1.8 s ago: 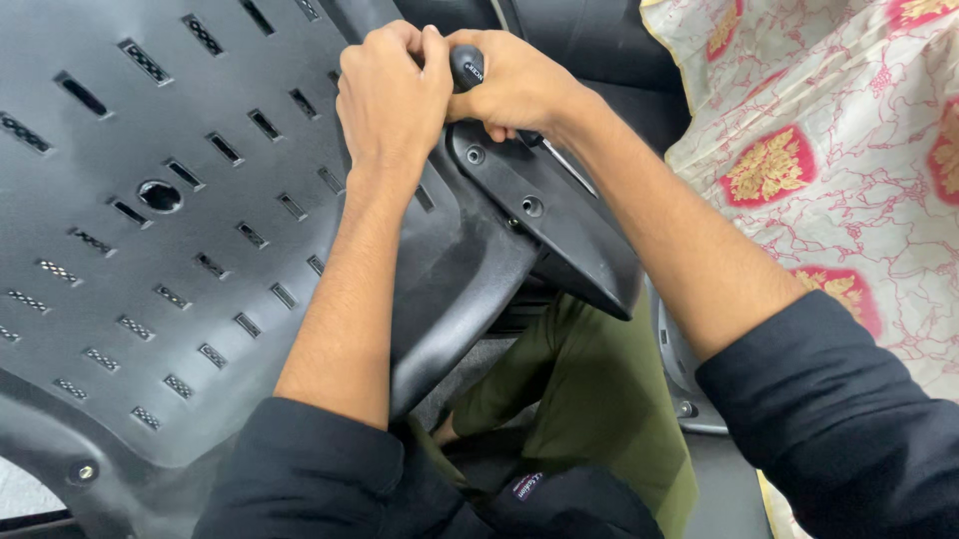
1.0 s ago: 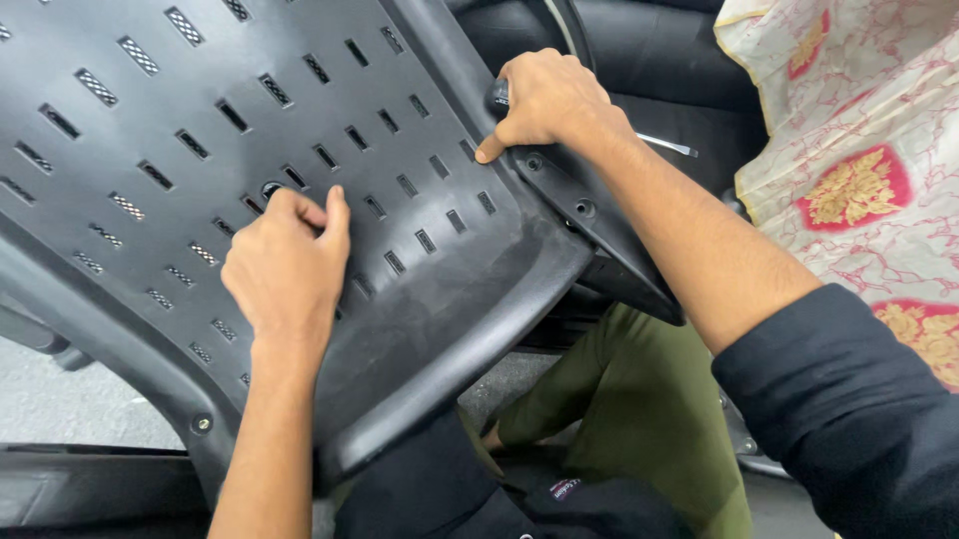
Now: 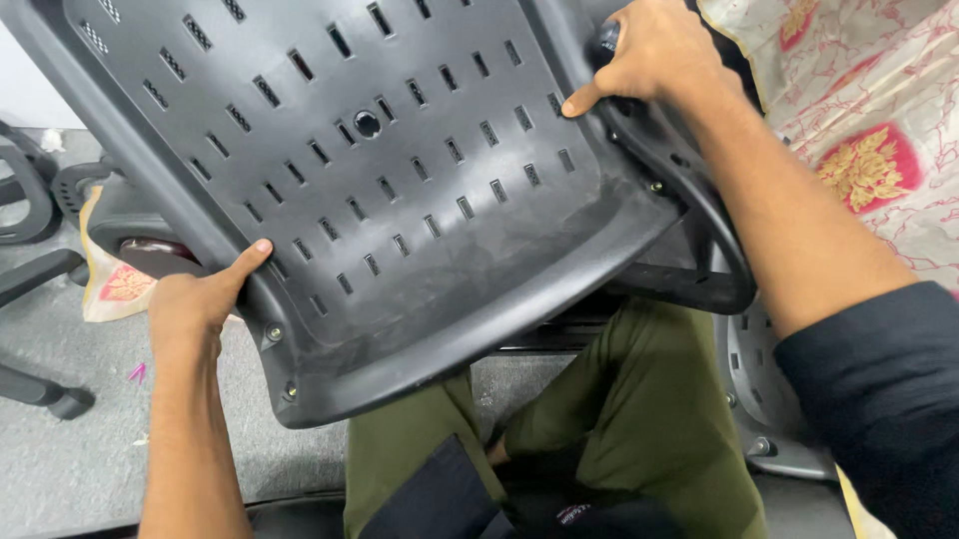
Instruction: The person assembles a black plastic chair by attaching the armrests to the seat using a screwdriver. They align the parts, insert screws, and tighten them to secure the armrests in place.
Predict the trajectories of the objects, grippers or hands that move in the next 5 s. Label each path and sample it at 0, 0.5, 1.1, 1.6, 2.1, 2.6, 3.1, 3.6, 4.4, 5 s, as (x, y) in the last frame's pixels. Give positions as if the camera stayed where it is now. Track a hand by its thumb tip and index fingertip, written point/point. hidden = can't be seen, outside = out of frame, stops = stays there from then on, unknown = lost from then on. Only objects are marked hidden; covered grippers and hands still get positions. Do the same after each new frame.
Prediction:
black perforated plastic chair backrest: (357, 112) (428, 47) outside outside outside outside outside outside outside outside
black-handled screwdriver: (614, 39) outside outside outside outside outside (816, 96) outside outside outside
all-black loop armrest: (682, 217) (740, 174) (730, 145) (699, 123) (730, 153) (720, 169) (713, 213) (722, 101) outside outside
left hand: (268, 248)/(224, 270) (301, 131)/(266, 161) outside outside outside outside outside outside outside outside
right hand: (576, 114)/(619, 40) (623, 52)/(651, 31) outside outside outside outside (745, 82)/(776, 76) outside outside outside

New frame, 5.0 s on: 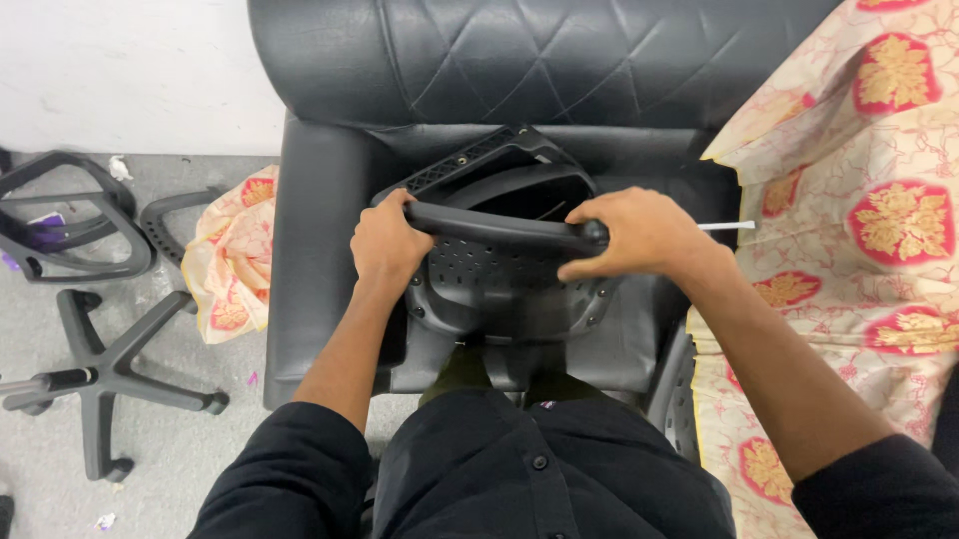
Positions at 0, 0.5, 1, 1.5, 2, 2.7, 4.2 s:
black perforated plastic chair backrest: (506, 266) (516, 263) (517, 273) (637, 379) outside outside hidden
black-handled screwdriver: (667, 229) (660, 272) (654, 300) (781, 522) outside outside outside
left hand: (434, 238)/(417, 208) (423, 233)/(414, 206) (423, 243)/(422, 225) (584, 281)/(605, 276) (744, 532)/outside outside (639, 469)/(641, 466)
right hand: (571, 262)/(577, 218) (573, 268)/(577, 237) (588, 278)/(589, 250) (693, 460)/(728, 446) outside outside outside

